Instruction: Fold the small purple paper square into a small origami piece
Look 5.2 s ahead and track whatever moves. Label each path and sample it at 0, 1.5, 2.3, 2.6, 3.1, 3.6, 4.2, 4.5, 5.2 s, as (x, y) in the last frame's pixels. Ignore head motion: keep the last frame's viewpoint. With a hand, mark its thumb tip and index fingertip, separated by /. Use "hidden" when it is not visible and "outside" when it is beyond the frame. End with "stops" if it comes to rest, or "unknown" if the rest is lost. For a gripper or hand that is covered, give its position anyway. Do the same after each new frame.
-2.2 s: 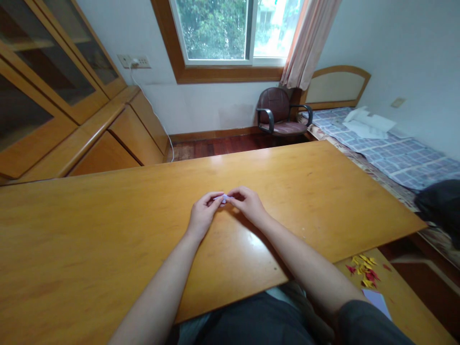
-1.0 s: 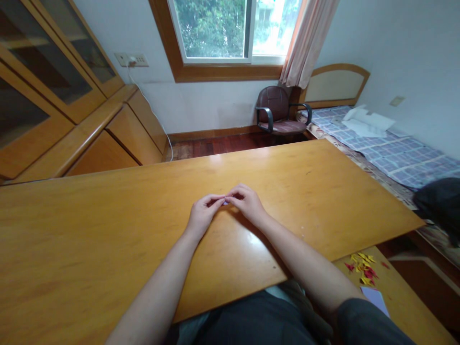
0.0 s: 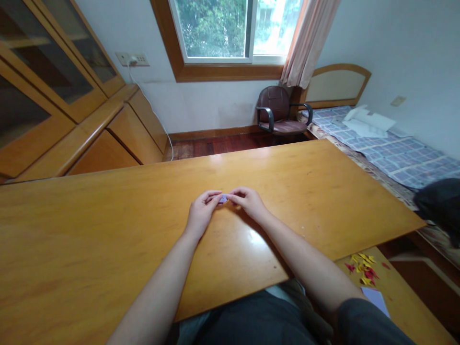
left hand: (222, 196)/(222, 194) (225, 199)/(227, 202) (224, 198)/(225, 200) stops

